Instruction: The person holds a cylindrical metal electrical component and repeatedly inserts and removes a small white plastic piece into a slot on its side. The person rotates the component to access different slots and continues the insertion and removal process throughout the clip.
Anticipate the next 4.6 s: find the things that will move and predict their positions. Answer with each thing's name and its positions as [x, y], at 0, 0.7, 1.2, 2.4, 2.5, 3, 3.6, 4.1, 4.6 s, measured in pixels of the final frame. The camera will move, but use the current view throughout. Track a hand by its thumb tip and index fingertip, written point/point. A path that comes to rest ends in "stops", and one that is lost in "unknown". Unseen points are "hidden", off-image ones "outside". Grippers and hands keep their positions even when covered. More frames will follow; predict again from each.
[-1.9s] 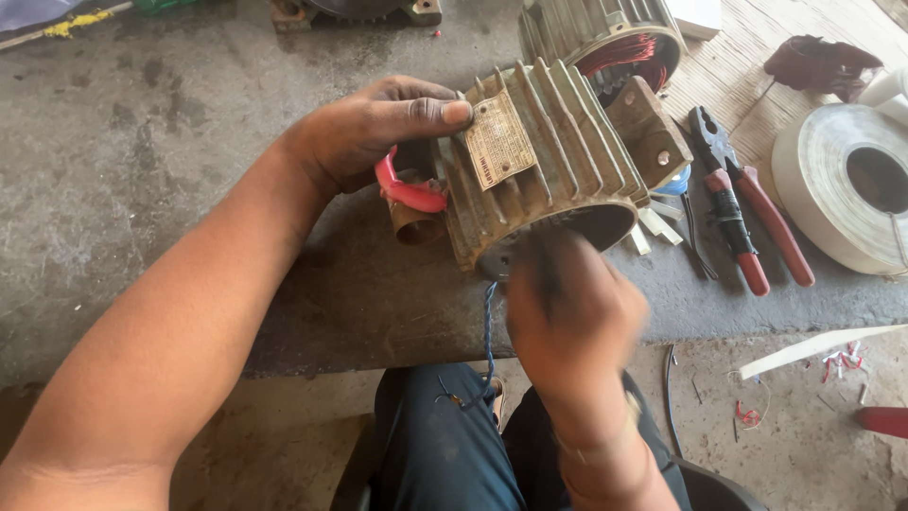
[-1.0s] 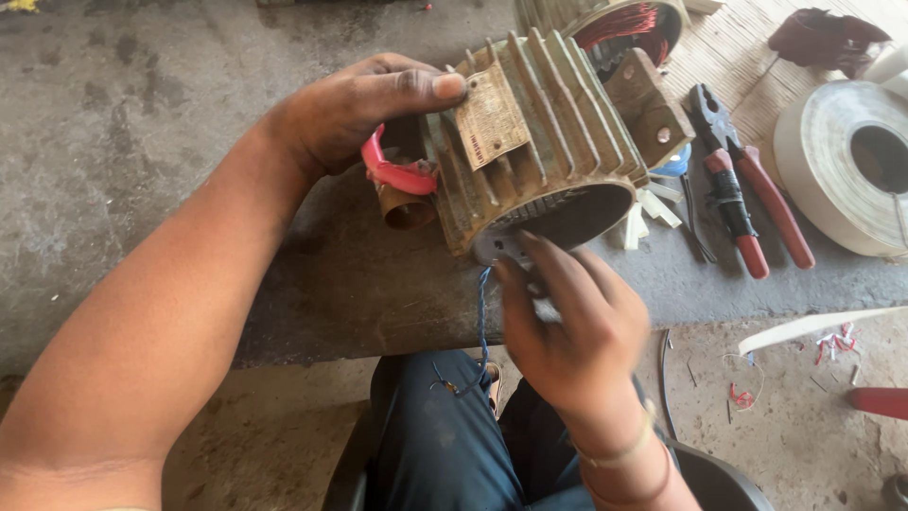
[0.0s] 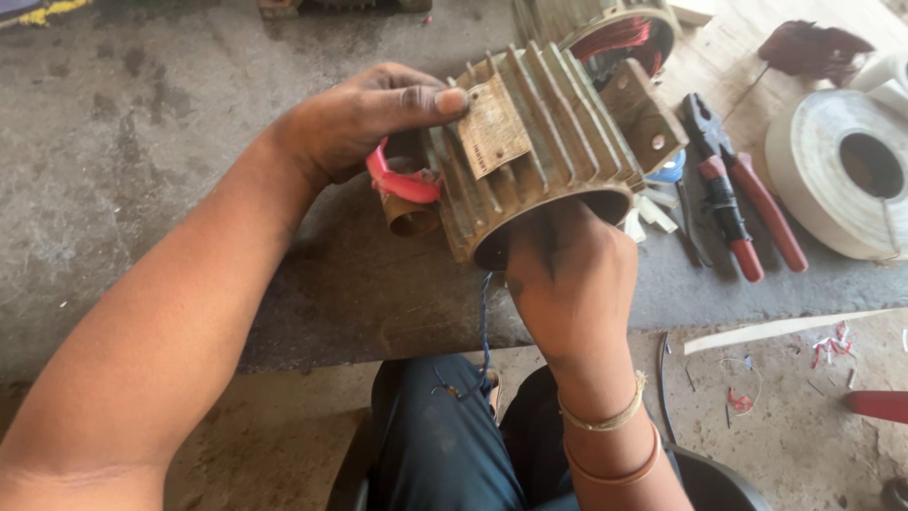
finned metal motor housing: [536, 149] [518, 153] [516, 139] [511, 157] [509, 160] [512, 158] [484, 161] [490, 159] [511, 153]
red-handled pliers: [728, 176] [728, 176] [728, 176] [728, 176] [728, 176] [728, 168] [675, 191] [648, 209] [662, 195]
left hand: [459, 110]/[474, 141] [444, 109]/[460, 132] [446, 93]/[461, 123] [423, 109]/[445, 130] [421, 111]/[444, 133] [430, 93]/[448, 121] [413, 76]/[442, 109] [416, 80]/[442, 115] [449, 78]/[458, 134]
right hand: [533, 224]/[532, 234] [505, 222]/[514, 218] [513, 190]/[515, 193] [634, 247]/[661, 228] [685, 218]/[708, 210] [714, 198]/[752, 168] [667, 220]/[710, 179] [655, 241]/[636, 214] [562, 269]/[573, 239]

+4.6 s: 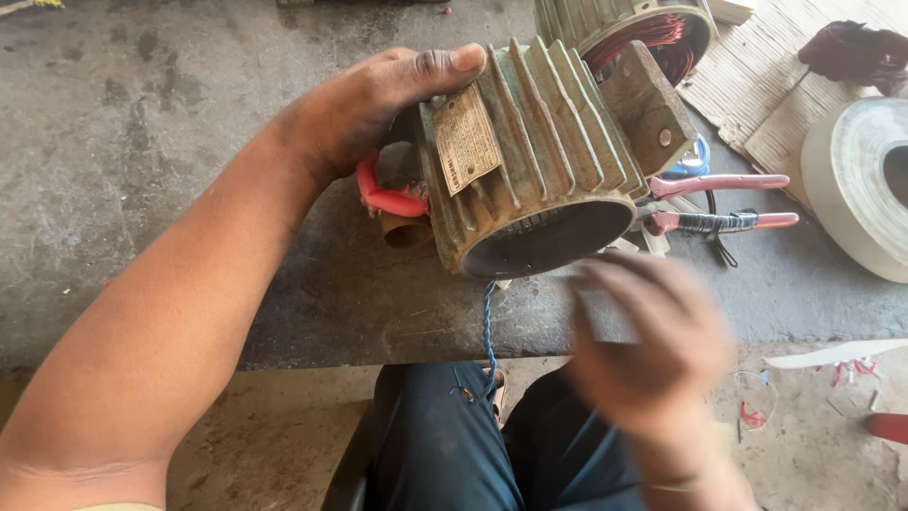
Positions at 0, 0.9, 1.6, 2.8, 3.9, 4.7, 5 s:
white plastic strip: hidden hidden hidden [612, 264] [687, 206] stops
left hand: [466, 73]/[473, 130] [456, 86]/[482, 130] [462, 87]/[489, 120] [466, 76]/[485, 99] [459, 85]/[490, 113] [462, 79]/[489, 100] [463, 82]/[483, 85]
right hand: [575, 277]/[588, 247] [470, 256]/[494, 237] [514, 233]/[507, 238] [636, 278]/[652, 270] [471, 253]/[490, 239] [502, 238]/[501, 217] [512, 225]/[519, 225]

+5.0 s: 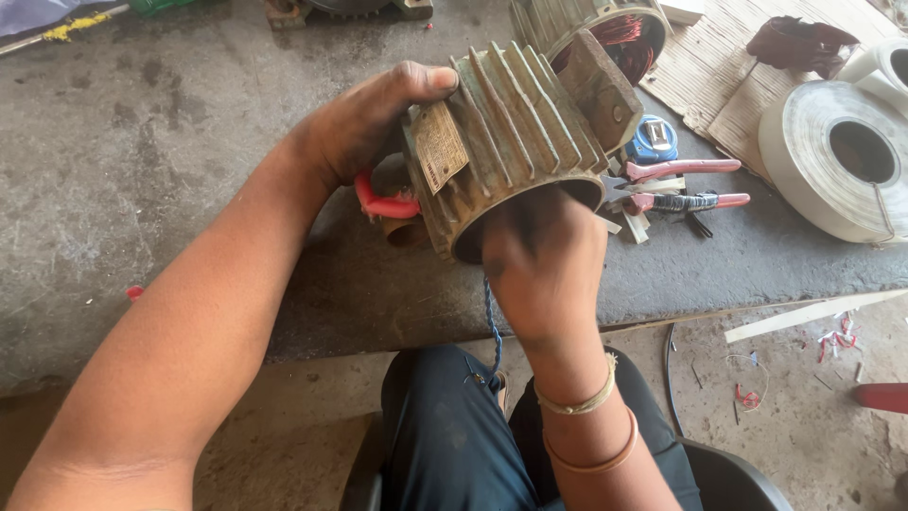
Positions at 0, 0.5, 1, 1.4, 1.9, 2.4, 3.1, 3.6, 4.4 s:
white plastic strip: hidden hidden hidden [536, 241] [656, 189] [634, 191] stops
left hand: [449, 88]/[465, 93] [450, 83]/[472, 99] [454, 84]/[481, 112] [454, 88]/[480, 120] [455, 93]/[475, 139] [449, 89]/[476, 131] [442, 88]/[470, 110] [437, 91]/[461, 113] [424, 92]/[447, 108]
right hand: [504, 217]/[510, 217] [508, 209]/[514, 207] [511, 206]/[508, 199] [560, 272]/[570, 260] [681, 190]/[684, 171] [672, 199]/[646, 175] [481, 249]/[490, 217] [480, 240]/[482, 213] [491, 239]/[495, 238]

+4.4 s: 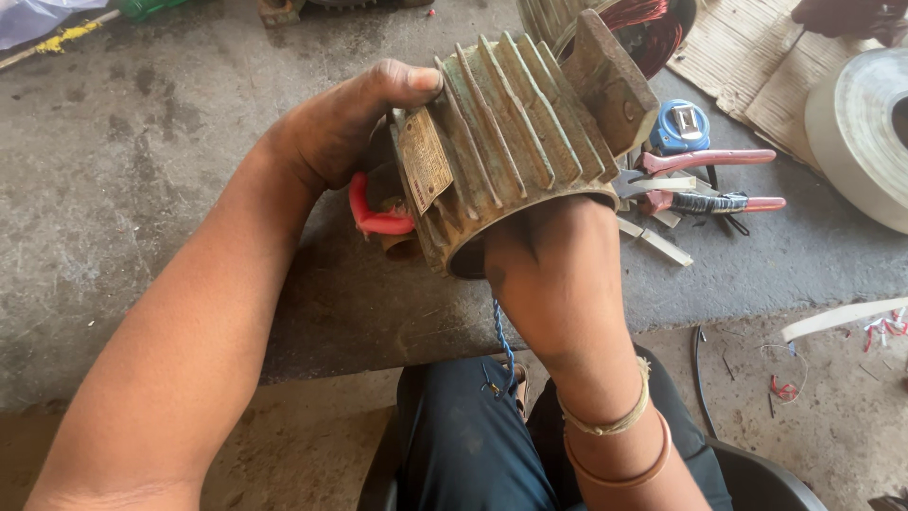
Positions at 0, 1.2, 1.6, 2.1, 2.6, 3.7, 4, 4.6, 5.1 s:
white plastic strip: hidden [520, 233] [722, 180] [668, 183] stops
left hand: [426, 87]/[455, 99] [441, 86]/[474, 106] [426, 89]/[468, 122] [422, 87]/[453, 111] [422, 89]/[458, 106] [408, 84]/[423, 91] [412, 81]/[432, 87] [411, 84]/[429, 77] [427, 66]/[444, 67]
right hand: [503, 242]/[507, 241] [537, 270]/[549, 278] [756, 205]/[762, 189] [718, 183]/[687, 167] [699, 220]/[705, 172] [552, 207]/[557, 210] [518, 230]/[531, 221] [526, 208]/[527, 210] [498, 208]/[513, 222]

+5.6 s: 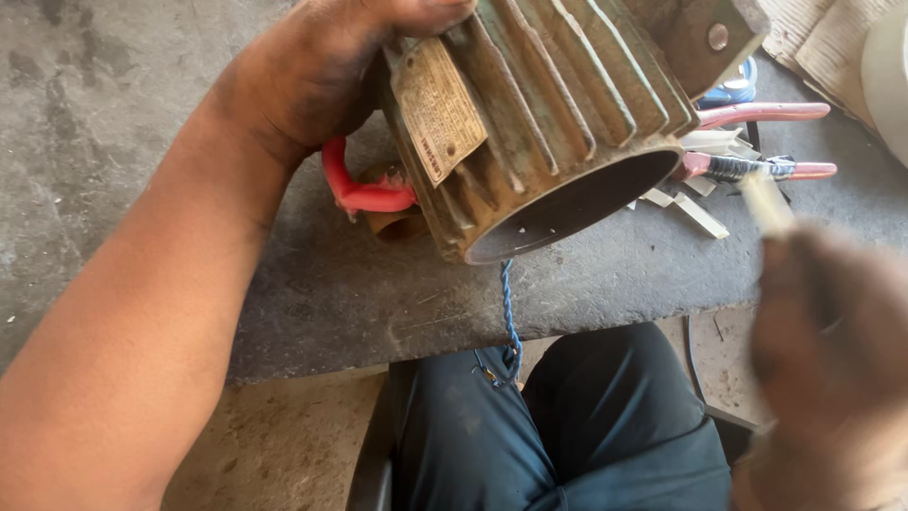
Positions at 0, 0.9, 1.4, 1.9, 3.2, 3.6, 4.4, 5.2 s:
finned metal motor housing: [539, 102] [528, 106] [510, 111] [514, 110] [523, 100] [510, 98] [506, 111] [518, 105]
white plastic strip: [766, 203] [712, 143] stops
white plastic strip: hidden hidden hidden hidden hidden hidden [700, 139] [710, 117]
left hand: [446, 14]/[474, 4] [434, 26]/[463, 19] [394, 23]/[434, 24] [395, 28]/[395, 31] [417, 2]/[449, 6] outside/[453, 1] [408, 1]/[426, 35] [412, 19]/[438, 34]
right hand: [774, 269]/[784, 245] [752, 152]/[772, 110] [580, 189]/[598, 154] [549, 177]/[559, 181] [527, 182]/[543, 185] [516, 194]/[534, 192] [731, 139]/[734, 120] [554, 190]/[574, 154]

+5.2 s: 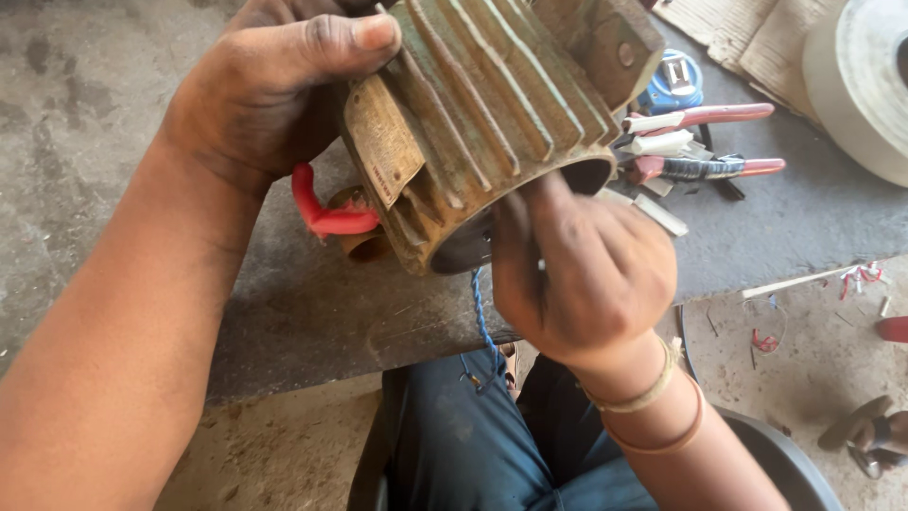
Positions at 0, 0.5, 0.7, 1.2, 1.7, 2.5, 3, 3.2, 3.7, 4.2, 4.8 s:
white plastic strip: hidden hidden hidden [537, 250] [671, 134] [657, 148] stops
left hand: [372, 49]/[400, 60] [383, 45]/[417, 44] [385, 42]/[417, 38] [377, 47]/[418, 51] [389, 41]/[414, 41] [368, 50]/[400, 48] [379, 44]/[400, 48] [379, 45]/[404, 44] [382, 38]/[411, 34] [376, 45]/[413, 35] [374, 44]/[411, 35]
right hand: [520, 198]/[533, 163] [498, 207]/[510, 203] [504, 197]/[520, 169] [555, 275]/[569, 273] [705, 140]/[706, 115] [539, 204]/[546, 168] [533, 176]/[528, 189] [524, 171]/[526, 184] [488, 197]/[502, 189] [484, 193]/[490, 170] [479, 205]/[492, 203]

